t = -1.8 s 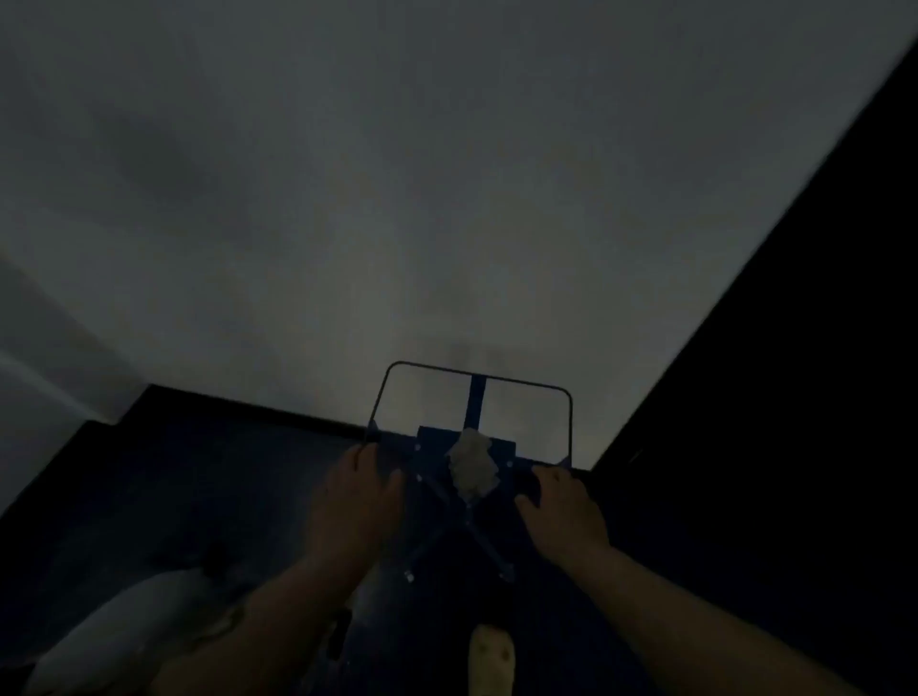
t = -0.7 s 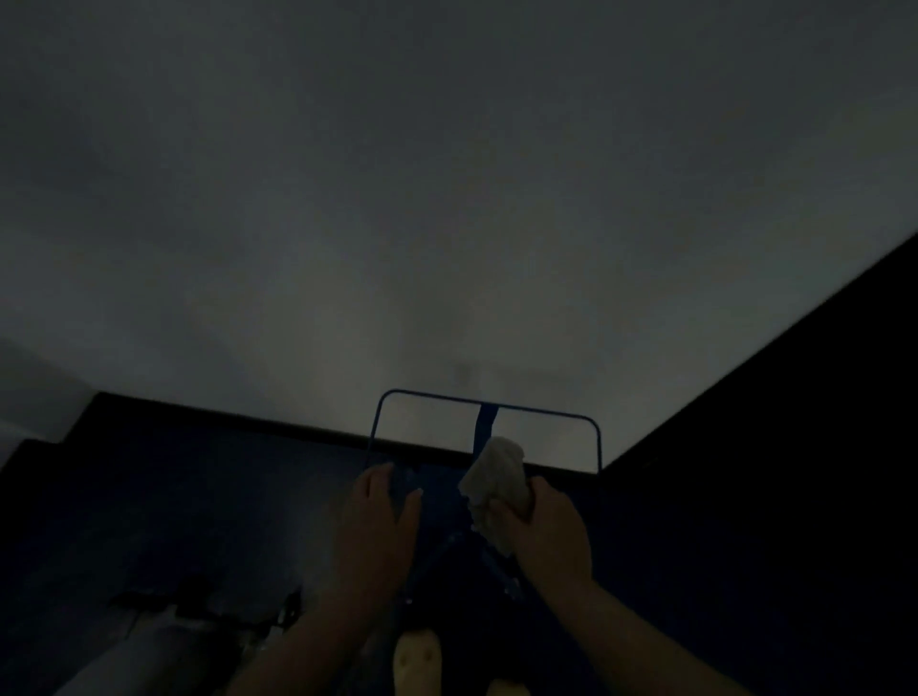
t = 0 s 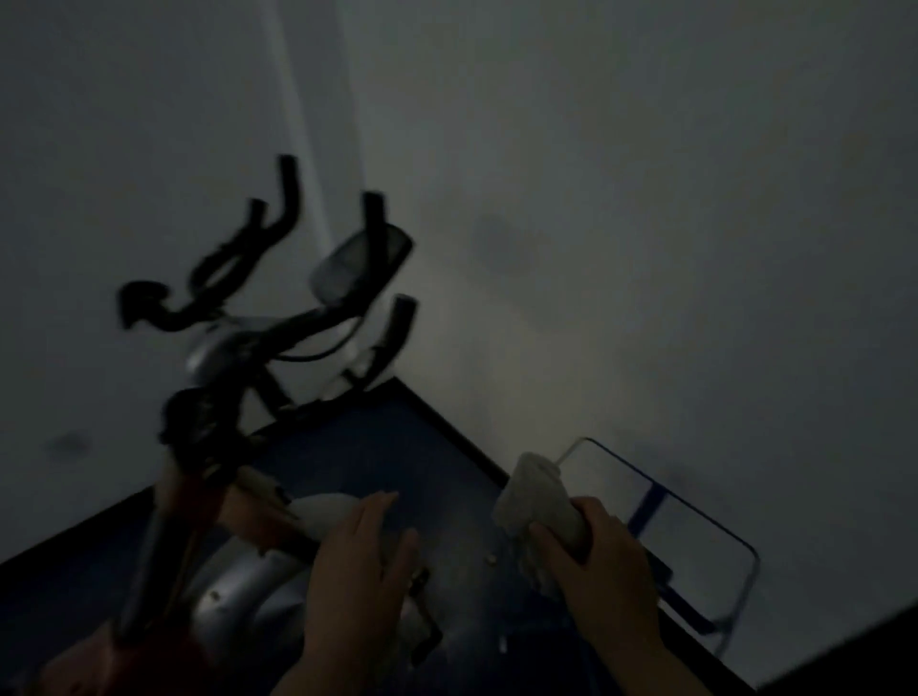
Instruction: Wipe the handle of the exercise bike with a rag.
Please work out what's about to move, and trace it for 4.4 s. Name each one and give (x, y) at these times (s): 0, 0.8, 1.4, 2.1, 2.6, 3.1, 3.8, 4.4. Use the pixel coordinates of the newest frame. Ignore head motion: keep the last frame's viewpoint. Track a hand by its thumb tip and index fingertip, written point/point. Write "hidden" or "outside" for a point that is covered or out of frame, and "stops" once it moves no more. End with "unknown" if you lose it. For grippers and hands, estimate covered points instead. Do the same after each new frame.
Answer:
grey cleaning rag: (539, 508) (237, 405) (223, 399) (208, 390) (188, 382) (182, 393) (185, 411) (167, 431)
left hand: (412, 534)/(397, 504) (61, 484)/(98, 447) (124, 422)/(153, 399) (169, 397)/(180, 383) (177, 408)/(175, 394) (178, 407)/(173, 396) (174, 407)/(176, 399) (180, 412)/(183, 401)
right hand: (532, 527)/(551, 512) (213, 426)/(246, 395) (198, 403)/(225, 377) (204, 400)/(220, 395) (187, 390)/(203, 380) (186, 397)/(203, 390) (195, 420)/(212, 402) (174, 447)/(189, 422)

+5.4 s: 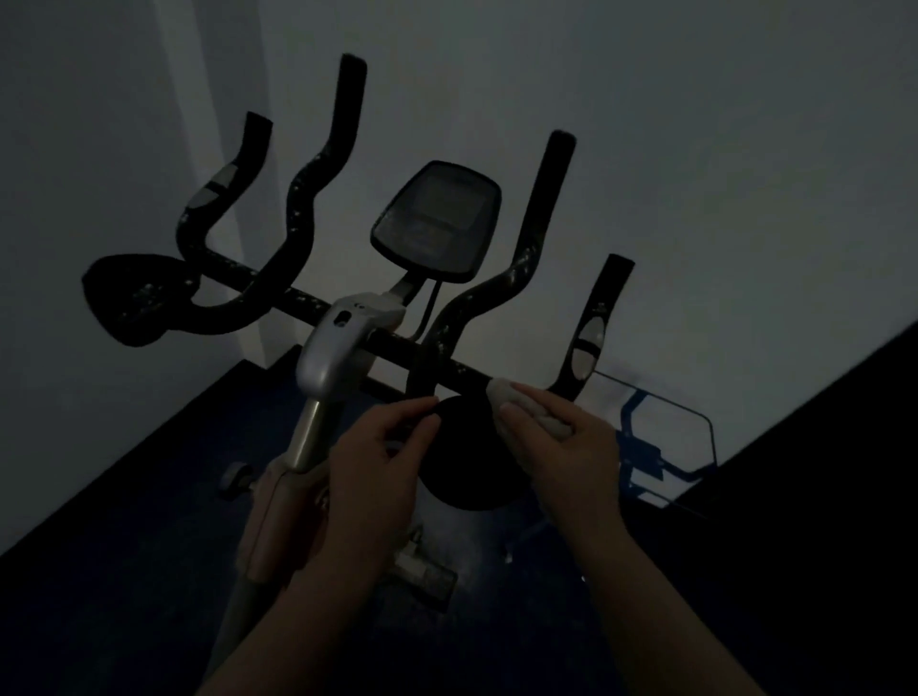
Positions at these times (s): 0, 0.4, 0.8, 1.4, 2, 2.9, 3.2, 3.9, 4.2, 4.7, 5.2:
grey cleaning rag: (524, 410) (539, 417) (654, 384) (637, 238) (680, 268) (574, 424) (543, 443) (629, 361) (613, 271) (617, 307) (617, 316)
left hand: (433, 421)/(437, 399) (442, 422)/(439, 389) (559, 367)/(569, 345) (618, 321)/(598, 293) (626, 325)/(605, 297) (550, 378)/(563, 361) (538, 394)/(546, 378) (599, 395)/(591, 350) (590, 394)/(582, 348) (581, 383)/(575, 343) (601, 392)/(568, 385)
right hand: (502, 406)/(503, 386) (520, 406)/(525, 392) (624, 393)/(631, 367) (618, 237)/(604, 228) (664, 259)/(652, 247) (575, 404)/(583, 392) (542, 418)/(557, 412) (616, 349)/(616, 340) (624, 272)/(613, 260) (610, 313)/(591, 311) (611, 324)/(596, 303)

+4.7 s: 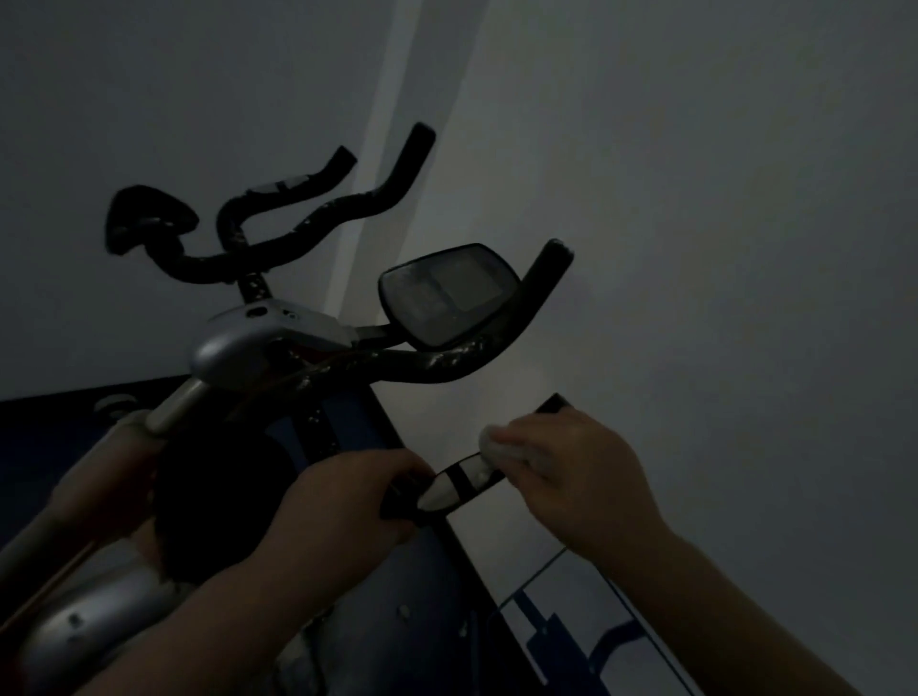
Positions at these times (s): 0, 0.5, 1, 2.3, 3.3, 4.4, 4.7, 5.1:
grey cleaning rag: (514, 452) (503, 462) (469, 491) (556, 385) (435, 455) (394, 485) (386, 458) (358, 475)
left hand: (420, 516)/(444, 466) (422, 539)/(418, 513) (410, 524)/(412, 507) (413, 527)/(339, 495) (414, 526)/(329, 492) (403, 529)/(316, 474) (402, 531)/(320, 473) (366, 507)/(325, 460)
right hand: (495, 452)/(486, 440) (488, 466)/(490, 433) (452, 497)/(454, 463) (538, 398)/(532, 394) (419, 468)/(407, 456) (365, 502)/(365, 494) (357, 466)/(359, 454) (335, 492)/(327, 479)

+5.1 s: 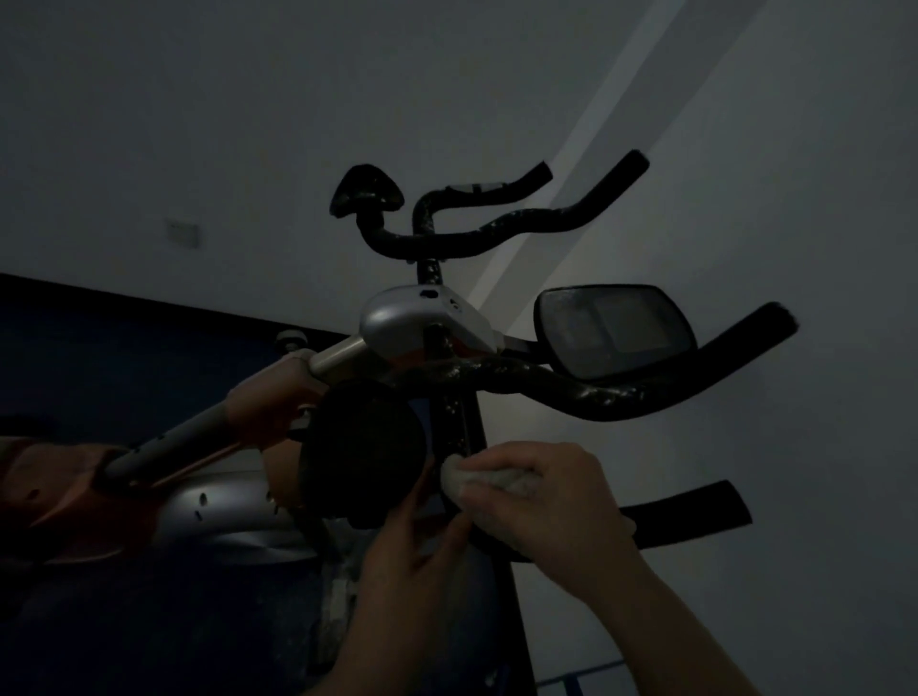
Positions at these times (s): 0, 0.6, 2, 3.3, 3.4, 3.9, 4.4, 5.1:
grey cleaning rag: (485, 481) (499, 445) (488, 427) (822, 288) (819, 320) (804, 357) (751, 360) (689, 352)
left hand: (478, 515)/(449, 452) (517, 544)/(454, 449) (427, 446)/(428, 378) (758, 356)/(767, 331) (760, 354)/(765, 334) (722, 357)/(736, 334) (698, 357)/(701, 353) (590, 381)/(603, 363)
right hand: (458, 488)/(456, 472) (479, 443)/(477, 427) (470, 413)/(464, 422) (801, 272)/(804, 260) (799, 279)/(797, 267) (811, 317)/(822, 305) (790, 335)/(826, 337) (677, 346)/(681, 336)

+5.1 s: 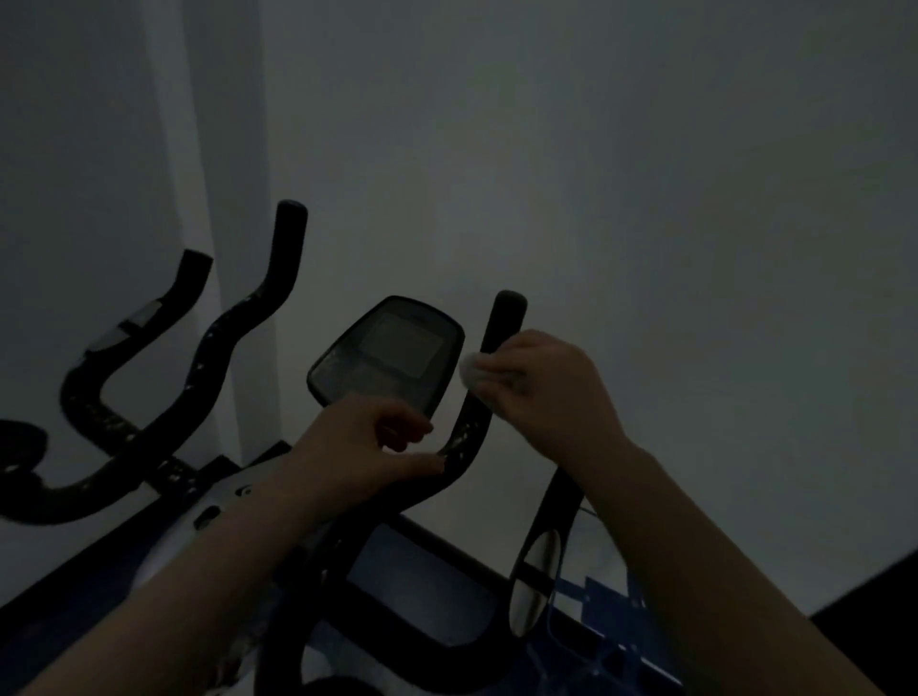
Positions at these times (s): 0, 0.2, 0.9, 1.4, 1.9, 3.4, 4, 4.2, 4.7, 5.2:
grey cleaning rag: (485, 375) (468, 417) (476, 405) (463, 364) (474, 392) (451, 484) (409, 499) (416, 484) (389, 471) (302, 544)
left hand: (442, 462)/(436, 434) (432, 496)/(427, 451) (422, 501)/(423, 469) (427, 496)/(426, 468) (479, 495)/(465, 483) (387, 509)/(391, 498) (375, 652)/(325, 633) (376, 644)/(291, 632) (402, 690)/(282, 691) outside
right hand: (474, 378)/(469, 364) (455, 427)/(448, 413) (465, 415)/(461, 398) (485, 383)/(463, 371) (469, 400)/(451, 385) (445, 498)/(431, 502) (406, 519)/(385, 519) (412, 505)/(384, 502) (370, 495)/(344, 492) (304, 559)/(274, 561)

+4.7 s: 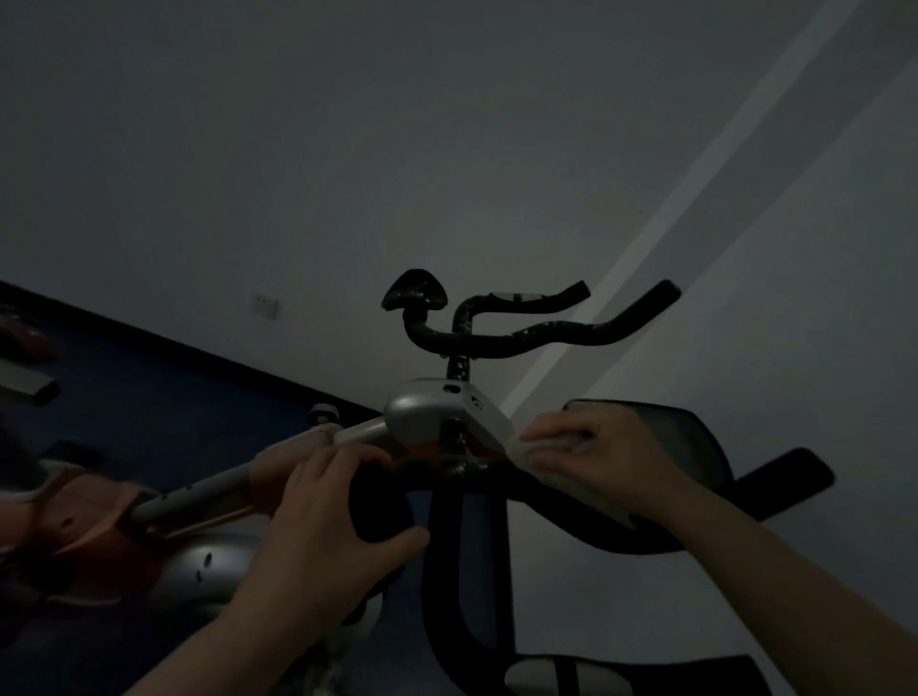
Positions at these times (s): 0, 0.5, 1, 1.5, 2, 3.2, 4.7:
grey cleaning rag: (556, 462) (472, 436) (478, 431) (445, 426) (410, 446) (758, 499) (487, 509)
left hand: (427, 545)/(398, 460) (419, 552)/(389, 463) (419, 554)/(391, 466) (418, 557)/(389, 458) (417, 556)/(386, 458) (605, 511)/(623, 488) (491, 462)/(508, 460)
right hand: (530, 461)/(521, 436) (465, 443)/(455, 424) (476, 447)/(465, 424) (434, 440)/(427, 419) (398, 460)/(387, 441) (747, 473)/(766, 462) (516, 492)/(526, 492)

